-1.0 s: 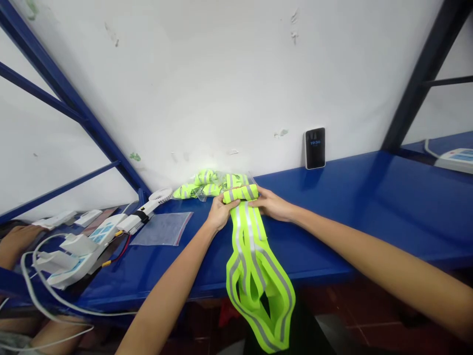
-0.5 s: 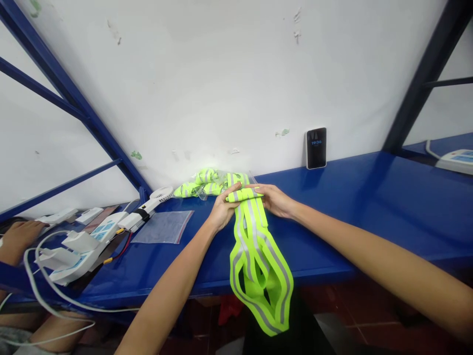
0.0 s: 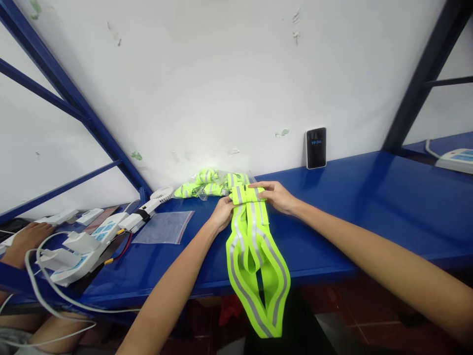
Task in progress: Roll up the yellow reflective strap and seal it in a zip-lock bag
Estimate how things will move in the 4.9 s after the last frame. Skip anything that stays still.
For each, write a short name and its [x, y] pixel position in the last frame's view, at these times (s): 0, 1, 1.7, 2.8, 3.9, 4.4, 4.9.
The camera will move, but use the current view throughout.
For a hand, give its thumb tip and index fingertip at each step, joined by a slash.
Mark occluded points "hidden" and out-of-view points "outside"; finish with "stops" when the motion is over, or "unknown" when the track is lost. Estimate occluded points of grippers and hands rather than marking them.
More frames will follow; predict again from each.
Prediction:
yellow reflective strap: [253, 252] [253, 252] [254, 251] [248, 246] [252, 244] [249, 231] [251, 227]
left hand: [246, 203]/[247, 196] [248, 205]/[248, 195] [247, 205]/[247, 197] [249, 208]/[250, 200] [242, 201]/[235, 183] stops
right hand: [257, 197]/[249, 187] [257, 194]/[247, 184] [255, 194]/[246, 184] [254, 197]/[252, 170] [253, 193]/[247, 184] [255, 197]/[249, 182] [250, 201]/[246, 188]

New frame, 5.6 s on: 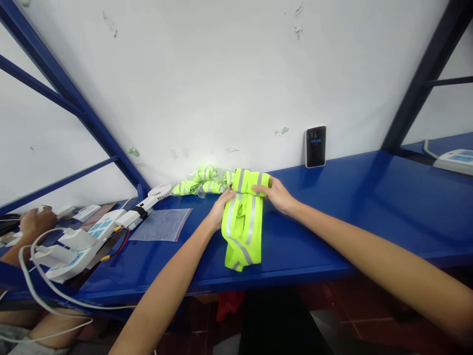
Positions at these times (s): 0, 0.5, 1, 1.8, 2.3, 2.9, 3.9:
yellow reflective strap: [245, 215] [246, 209] [243, 219] [245, 216] [244, 218] [246, 206] [245, 203]
left hand: [237, 192]/[241, 185] [243, 195]/[244, 196] [239, 197]/[242, 194] [248, 209]/[246, 193] [237, 191]/[247, 196] [241, 196]/[243, 186] [247, 205]/[241, 193]
right hand: [252, 187]/[251, 181] [254, 183]/[254, 177] [251, 197]/[242, 185] [252, 196]/[244, 184] [253, 200]/[242, 190] [253, 191]/[249, 178] [251, 192]/[249, 182]

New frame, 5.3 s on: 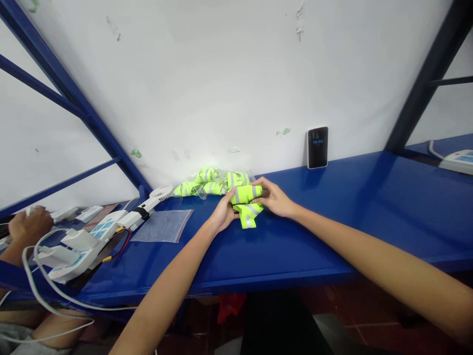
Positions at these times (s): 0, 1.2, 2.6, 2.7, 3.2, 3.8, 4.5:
yellow reflective strap: [248, 201] [248, 198] [249, 198] [247, 196] [253, 192] [247, 195] [256, 188]
clear zip-lock bag: [162, 226] [162, 226] [162, 226] [162, 226] [162, 226] [214, 223] [226, 215]
left hand: [235, 189]/[245, 189] [245, 206]/[234, 180] [248, 208]/[239, 183] [247, 207]/[236, 182] [222, 199]/[215, 202] [235, 213]/[232, 220] [239, 197]/[241, 203]
right hand: [255, 202]/[251, 188] [249, 197]/[249, 187] [251, 207]/[246, 192] [249, 207]/[246, 189] [253, 200]/[249, 182] [248, 196]/[252, 181] [257, 189]/[262, 176]

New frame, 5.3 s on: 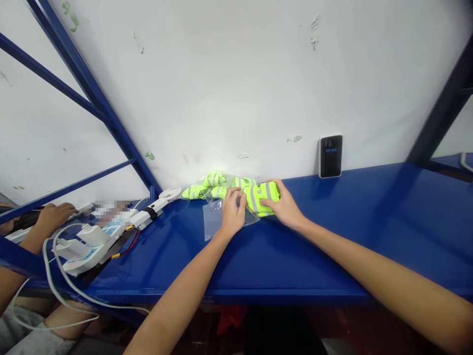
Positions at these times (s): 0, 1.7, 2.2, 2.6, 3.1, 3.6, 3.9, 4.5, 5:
clear zip-lock bag: [228, 219] [223, 225] [223, 225] [223, 225] [223, 225] [224, 225] [230, 222] [232, 217] [225, 209]
right hand: [264, 201]/[266, 185] [263, 203]/[266, 189] [261, 205]/[264, 190] [261, 203]/[265, 189] [270, 194]/[278, 183] [266, 198]/[273, 185] stops

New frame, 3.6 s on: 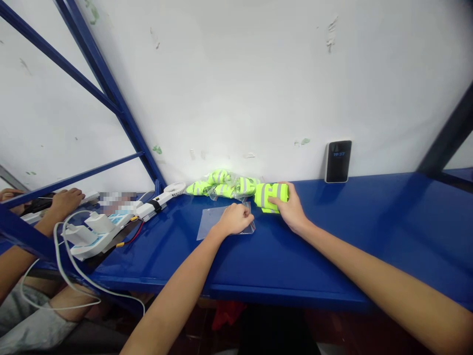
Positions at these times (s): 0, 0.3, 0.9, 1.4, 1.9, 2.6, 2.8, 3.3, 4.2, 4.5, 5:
yellow reflective strap: [271, 196] [270, 197] [270, 195] [271, 195] [269, 197] [268, 196] [267, 197] [264, 201] [258, 206] [253, 207] [249, 210]
clear zip-lock bag: [226, 222] [233, 220] [235, 215] [228, 206] [227, 203] [232, 207] [232, 207] [233, 209] [245, 208] stops
left hand: [249, 217]/[247, 223] [252, 214]/[252, 222] [254, 201]/[255, 208] [256, 204]/[257, 203] [258, 204]/[255, 201] [266, 218]/[251, 181] [266, 220]/[252, 182] [264, 226]/[255, 186] [263, 224]/[261, 188] stops
right hand: [270, 198]/[278, 186] [269, 196]/[277, 188] [271, 196]/[278, 184] [270, 195]/[276, 185] [268, 196]/[273, 188] [270, 198]/[272, 184] [270, 199]/[271, 185] [267, 203]/[268, 184] [263, 203]/[260, 189] [258, 207]/[264, 205] [258, 213]/[255, 211]

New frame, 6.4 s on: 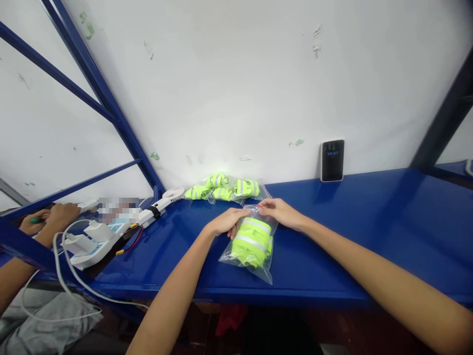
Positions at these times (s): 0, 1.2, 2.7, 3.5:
left hand: [250, 211]/[249, 221] [250, 206]/[248, 211] [256, 214]/[254, 216] [257, 215]/[257, 217]
right hand: [258, 211]/[256, 209] [261, 211]/[259, 214] [260, 216]/[261, 221] [283, 224]/[291, 233]

